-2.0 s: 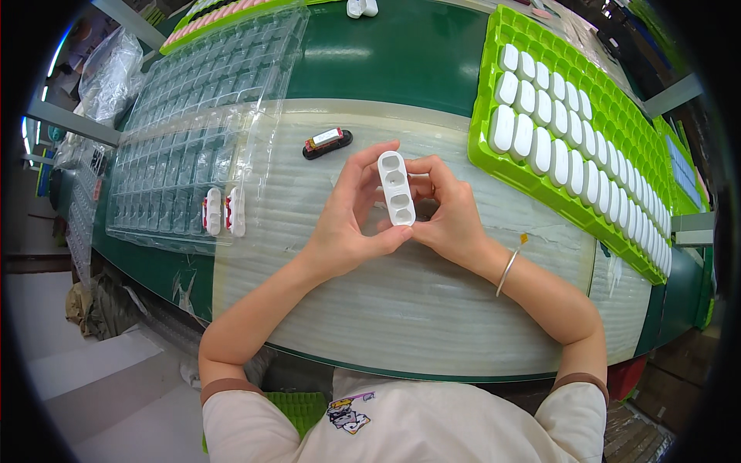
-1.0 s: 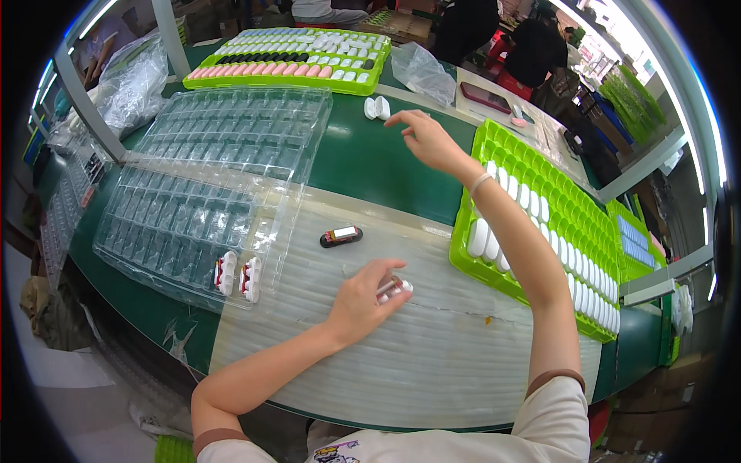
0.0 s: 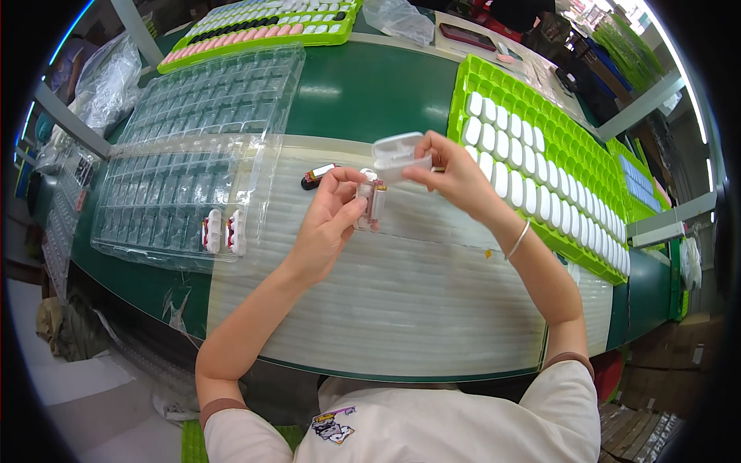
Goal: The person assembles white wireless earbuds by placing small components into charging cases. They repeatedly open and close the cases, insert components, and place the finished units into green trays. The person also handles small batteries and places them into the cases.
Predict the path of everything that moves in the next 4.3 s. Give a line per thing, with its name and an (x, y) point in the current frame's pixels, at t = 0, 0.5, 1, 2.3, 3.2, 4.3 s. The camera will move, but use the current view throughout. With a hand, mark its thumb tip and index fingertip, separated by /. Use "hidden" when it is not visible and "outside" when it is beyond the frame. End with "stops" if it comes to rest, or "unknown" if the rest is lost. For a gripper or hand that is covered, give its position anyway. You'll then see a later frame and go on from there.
white earbud case insert with battery: (370, 199) (375, 217) (397, 236) (431, 300) (436, 263) (455, 247)
white hinged charging case shell: (401, 157) (386, 261) (404, 244) (431, 286) (425, 257) (467, 253)
left hand: (366, 200)/(360, 178) (378, 231)/(380, 200) (389, 249)/(396, 218) (401, 299)/(417, 286) (402, 275)/(419, 253) (452, 275)/(422, 272)
right hand: (404, 170)/(415, 160) (399, 261)/(380, 243) (402, 258)/(396, 225) (434, 360)/(408, 211) (433, 291)/(408, 190) (537, 218)/(471, 244)

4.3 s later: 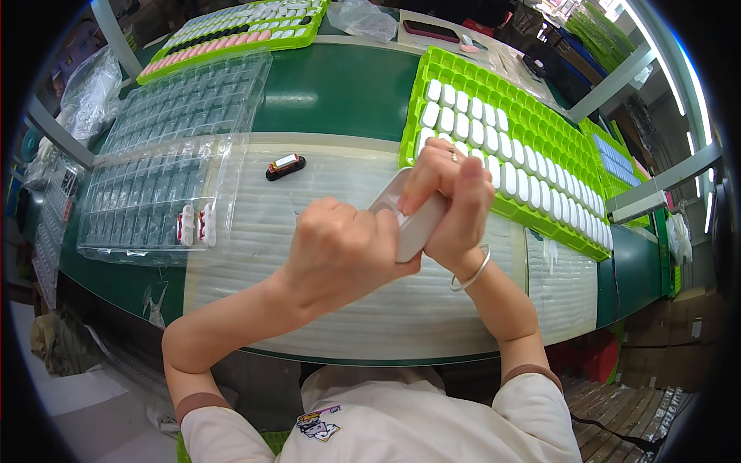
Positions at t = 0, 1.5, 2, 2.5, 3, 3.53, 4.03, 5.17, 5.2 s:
white earbud case insert with battery: (397, 211) (414, 197) (392, 224) (395, 256) (382, 229) hidden hidden hidden hidden
white hinged charging case shell: (411, 216) (427, 196) (393, 216) (395, 244) (382, 226) (489, 226) (611, 208) hidden hidden
white earbud case insert with battery: hidden hidden hidden (334, 80) (334, 80) (334, 80) (334, 80) (350, 73) (356, 75)
left hand: (405, 245)/(369, 241) (419, 231)/(383, 227) (372, 222)/(337, 229) (332, 235)/(334, 241) (373, 263)/(336, 220) (371, 272)/(375, 206) (372, 270)/(392, 241) (362, 85)/(342, 47) (366, 90)/(344, 48)
right hand: (468, 166)/(413, 206) (497, 150)/(439, 182) (423, 261)/(398, 136) (389, 296)/(374, 161) (371, 258)/(386, 160) (492, 238)/(487, 207) (616, 209)/(612, 204) (536, 151)/(537, 127) (519, 153)/(518, 126)

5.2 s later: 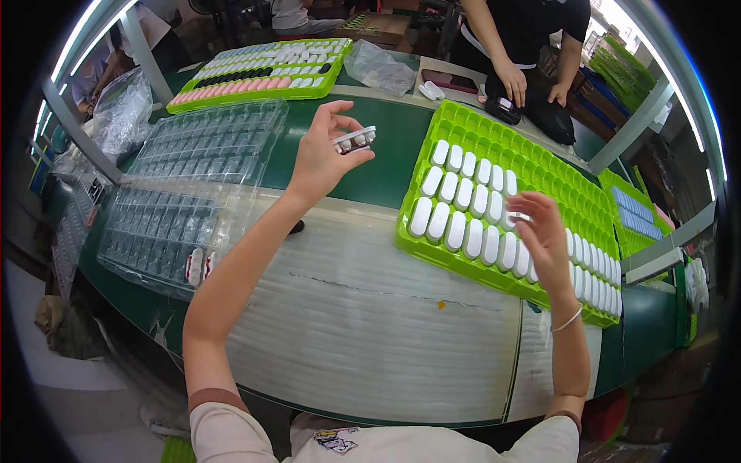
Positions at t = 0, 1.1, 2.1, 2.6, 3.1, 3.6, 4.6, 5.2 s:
black earbud case insert with battery: (296, 227) (293, 228) (291, 225) (284, 273) (283, 253) (292, 250) (314, 245) (312, 234)
white earbud case insert with battery: (354, 140) (279, 276) (280, 273) (286, 296) (281, 271) (295, 262) (326, 242) (308, 248)
left hand: (364, 155)/(344, 110) (283, 268)/(273, 242) (293, 282)/(280, 253) (293, 302)/(289, 286) (293, 278)/(292, 264) (298, 263)/(294, 240) (329, 251)/(325, 240) (319, 251)/(314, 238)
right hand: (519, 223)/(519, 194) (295, 233)/(297, 217) (295, 233)/(300, 208) (297, 276)/(281, 235) (538, 376)/(563, 345) unknown

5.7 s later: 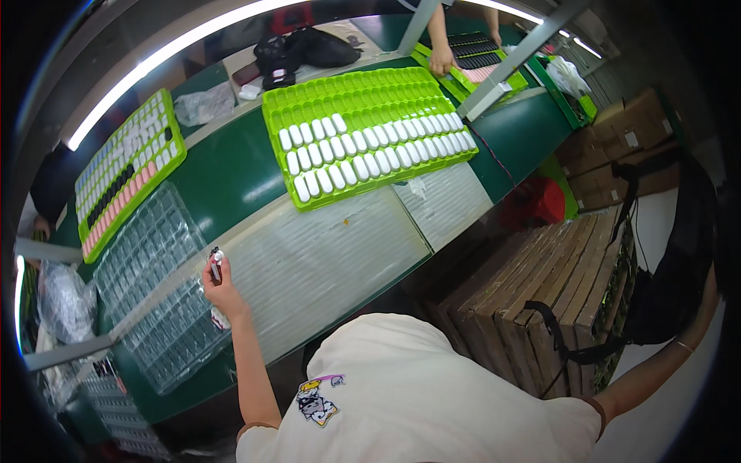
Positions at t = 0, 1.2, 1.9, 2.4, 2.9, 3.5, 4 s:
black earbud case insert with battery: (214, 264) outside hidden hidden hidden hidden hidden
white earbud case insert with battery: (219, 263) outside (170, 456) (146, 430) (135, 426) (116, 459) hidden
black bag with straps: (677, 260) outside outside outside outside outside hidden
left hand: (220, 261)/(214, 259) outside (199, 444)/(195, 439) (146, 430)/(145, 426) (136, 427)/(136, 422) (114, 459)/(115, 457) unknown
right hand: (715, 239)/(718, 227) outside outside outside outside outside unknown

